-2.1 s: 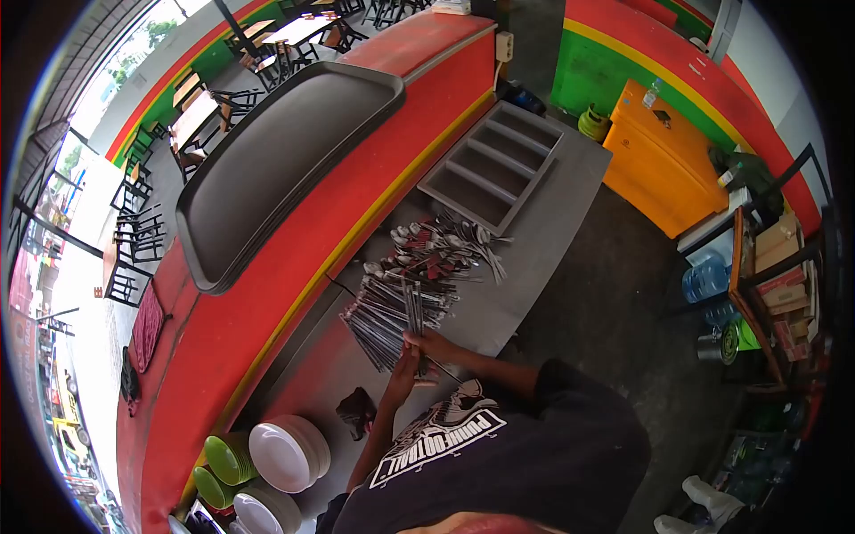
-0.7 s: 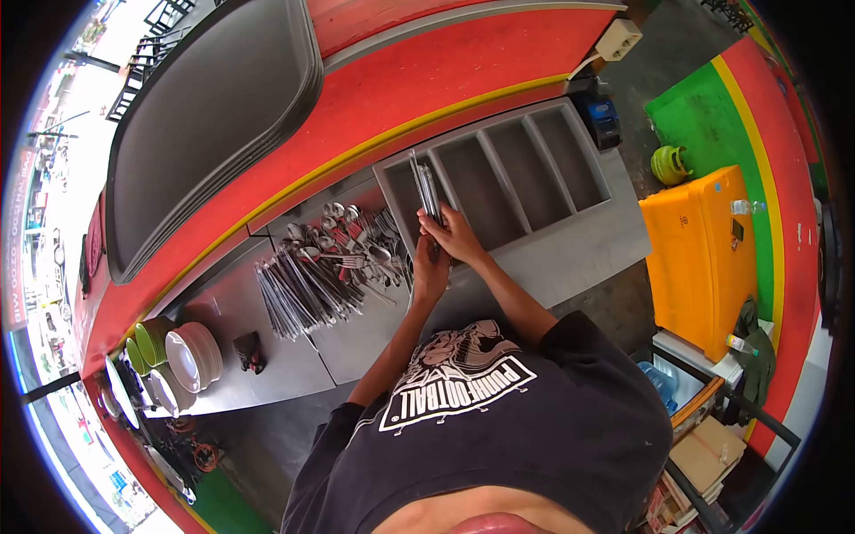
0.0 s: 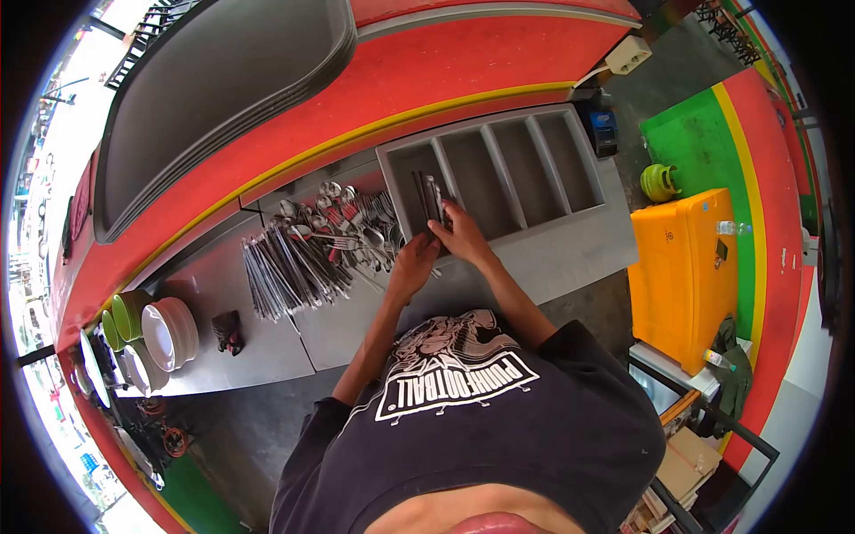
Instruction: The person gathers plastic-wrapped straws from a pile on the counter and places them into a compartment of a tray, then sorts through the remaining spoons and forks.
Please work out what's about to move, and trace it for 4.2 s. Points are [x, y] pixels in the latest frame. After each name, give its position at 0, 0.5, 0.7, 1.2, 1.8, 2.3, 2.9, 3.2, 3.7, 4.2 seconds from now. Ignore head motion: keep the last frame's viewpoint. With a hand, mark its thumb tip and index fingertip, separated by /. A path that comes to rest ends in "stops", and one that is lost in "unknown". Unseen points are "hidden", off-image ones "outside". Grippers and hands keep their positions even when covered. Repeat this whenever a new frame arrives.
bunch of plastic-wrapped straws: hidden hidden hidden hidden hidden [244, 272] [245, 273] [242, 276] [239, 281] [225, 296]
left hand: [436, 246]/[424, 235] [395, 279]/[394, 268] [367, 299]/[369, 290] [293, 327]/[301, 319] [249, 295]/[239, 292] [246, 295]/[242, 295] [253, 292]/[250, 291] [256, 296]/[249, 297] [254, 298]/[252, 299] [233, 310]/[245, 310]
right hand: [432, 223]/[442, 204] [417, 252]/[419, 234] [401, 264]/[400, 251] [335, 303]/[334, 297] [246, 305]/[249, 291] [240, 296]/[254, 272] [232, 293]/[249, 272] [236, 299]/[253, 280] [240, 292]/[247, 286] [233, 295]/[238, 294]

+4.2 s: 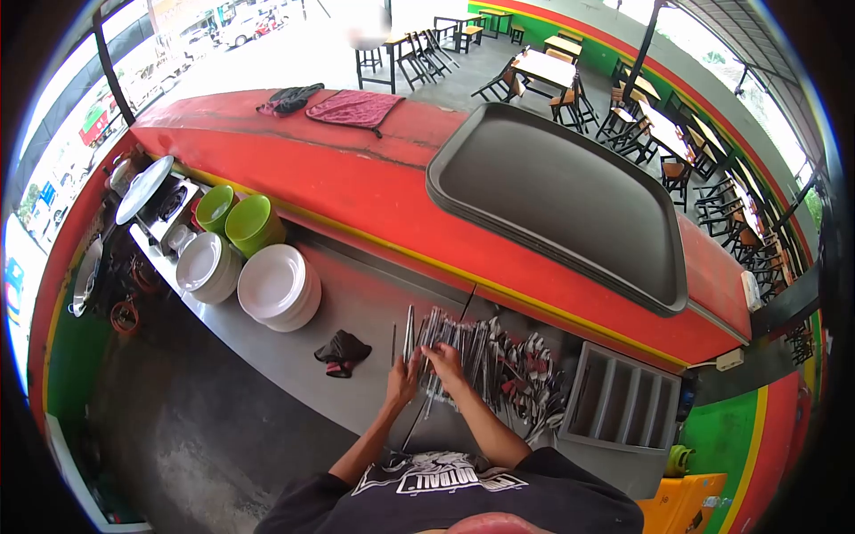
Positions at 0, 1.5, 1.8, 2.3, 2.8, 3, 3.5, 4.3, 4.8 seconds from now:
bunch of plastic-wrapped straws: [412, 340] [598, 403] [589, 398] [586, 391] [593, 395] [591, 408] [584, 416] [571, 419] [582, 405]
left hand: [413, 358]/[413, 364] [604, 426]/[598, 436] [589, 426]/[584, 432] [593, 416]/[583, 419] [601, 421]/[593, 425] [601, 431]/[588, 441] [591, 443]/[580, 457] [578, 446]/[577, 451] [589, 403]/[585, 402]
right hand: [424, 348]/[425, 350] [605, 418]/[593, 424] [597, 414]/[587, 421] [599, 406]/[590, 413] [604, 404]/[603, 394] [606, 406]/[606, 394] [604, 409]/[594, 410] [597, 410]/[591, 409] [593, 423]/[583, 433]

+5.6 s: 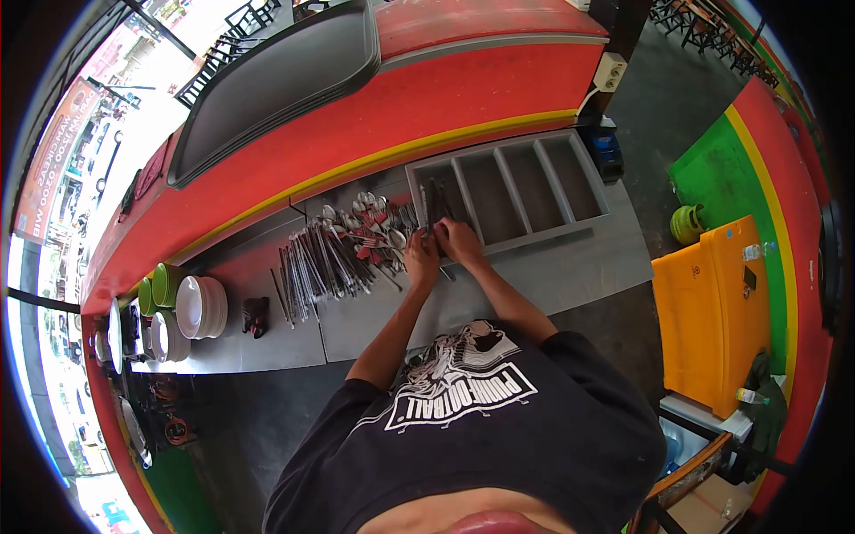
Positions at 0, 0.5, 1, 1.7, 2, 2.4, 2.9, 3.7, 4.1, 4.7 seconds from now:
bunch of plastic-wrapped straws: hidden hidden hidden hidden hidden hidden [314, 256] [320, 250] [334, 241] [393, 231]
left hand: [432, 237]/[424, 228] [438, 226]/[430, 214] [440, 220]/[436, 211] [351, 249]/[355, 255] [302, 282]/[299, 285] [290, 284]/[287, 284] [293, 285]/[292, 284] [285, 270]/[287, 269] [299, 255]/[305, 256] [371, 239]/[378, 247]
right hand: [435, 228]/[442, 227] [447, 215]/[449, 220] [448, 212]/[451, 218] [445, 215]/[445, 215] [315, 276]/[318, 273] [289, 282]/[289, 268] [301, 278]/[308, 269] [306, 267]/[316, 266] [315, 264]/[322, 262] [370, 246]/[373, 250]

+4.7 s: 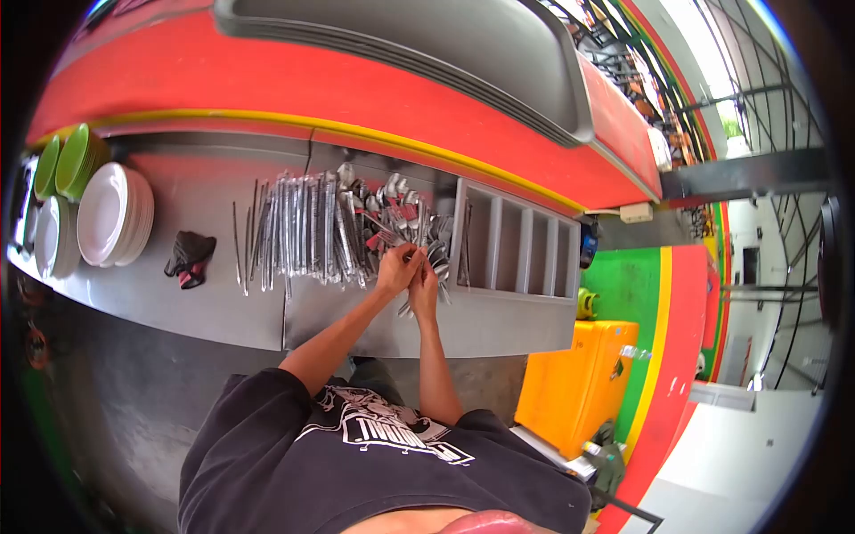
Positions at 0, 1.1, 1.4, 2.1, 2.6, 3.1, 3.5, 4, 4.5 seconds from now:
bunch of plastic-wrapped straws: [421, 238] [465, 225] [468, 229] [472, 228] [471, 233] [470, 245] [470, 245] hidden hidden
left hand: [424, 250]/[419, 257] [475, 246]/[471, 243] [479, 247]/[479, 242] [479, 249]/[487, 242] [475, 258]/[480, 242] [419, 277]/[417, 260] [317, 265]/[309, 258] [306, 253]/[310, 264] [302, 262]/[306, 265]
right hand: [419, 257]/[409, 257] [472, 255]/[473, 256] [476, 259]/[476, 256] [482, 254]/[487, 252] [484, 262]/[493, 251] [430, 277]/[435, 270] [333, 258]/[351, 244] [324, 258]/[332, 255] [310, 258]/[328, 260]

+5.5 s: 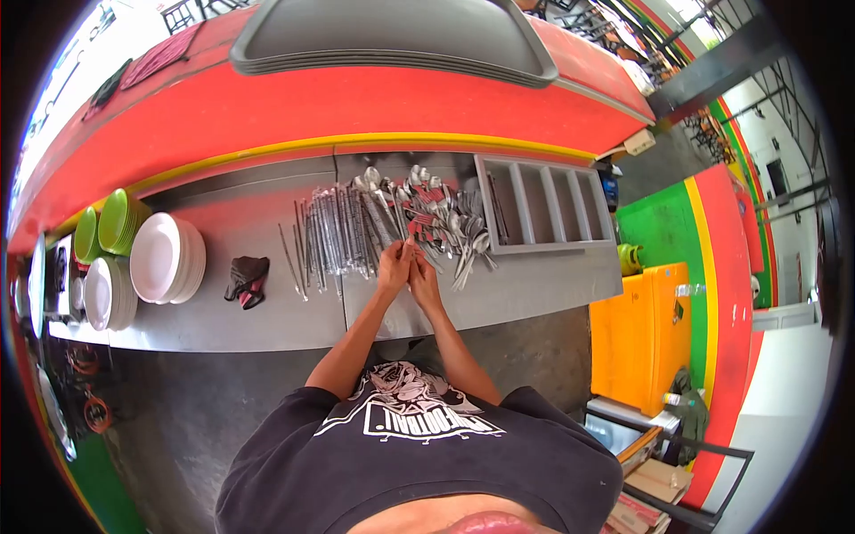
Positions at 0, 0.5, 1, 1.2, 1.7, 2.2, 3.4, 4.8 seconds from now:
bunch of plastic-wrapped straws: [399, 227] [485, 211] [516, 189] [513, 189] [509, 191] hidden hidden hidden
bunch of plastic-wrapped straws: hidden hidden hidden hidden hidden [382, 223] [367, 220] [518, 198]
left hand: [411, 239]/[413, 253] [488, 222]/[488, 235] [520, 204]/[516, 218] [519, 204]/[510, 217] [499, 211]/[493, 213] [369, 218]/[356, 212] [372, 228]/[373, 231] [519, 199]/[508, 202]
right hand: [411, 257]/[403, 262] [486, 237]/[479, 246] [522, 212]/[514, 223] [517, 211]/[508, 220] [510, 214]/[517, 206] [397, 232]/[401, 221] [379, 238]/[372, 243] [520, 218]/[511, 217]

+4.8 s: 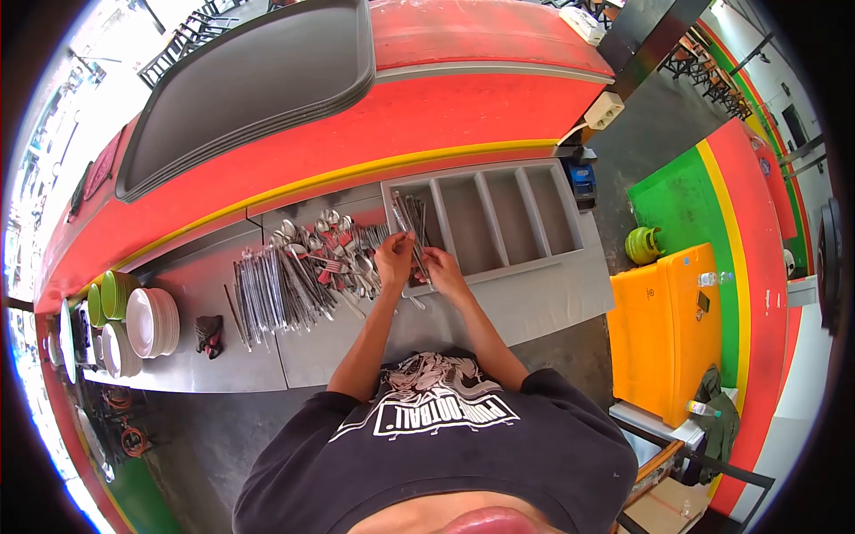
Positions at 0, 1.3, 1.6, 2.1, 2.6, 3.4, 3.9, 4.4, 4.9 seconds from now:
bunch of plastic-wrapped straws: hidden hidden [268, 291] [264, 290] [267, 296] [285, 273] [353, 247] [417, 222] [416, 213]
left hand: [413, 234]/[407, 237] [279, 306]/[279, 305] [264, 318]/[262, 316] [254, 317]/[269, 316] [246, 313]/[255, 313] [300, 280]/[310, 293] [362, 254]/[373, 266] [424, 233]/[423, 244] [400, 221]/[410, 232]
right hand: [423, 254]/[418, 252] [307, 299]/[310, 294] [278, 315]/[284, 303] [274, 311]/[283, 294] [280, 308]/[286, 296] [308, 298]/[306, 284] [370, 276]/[369, 262] [431, 251]/[430, 244] [421, 245]/[423, 234]

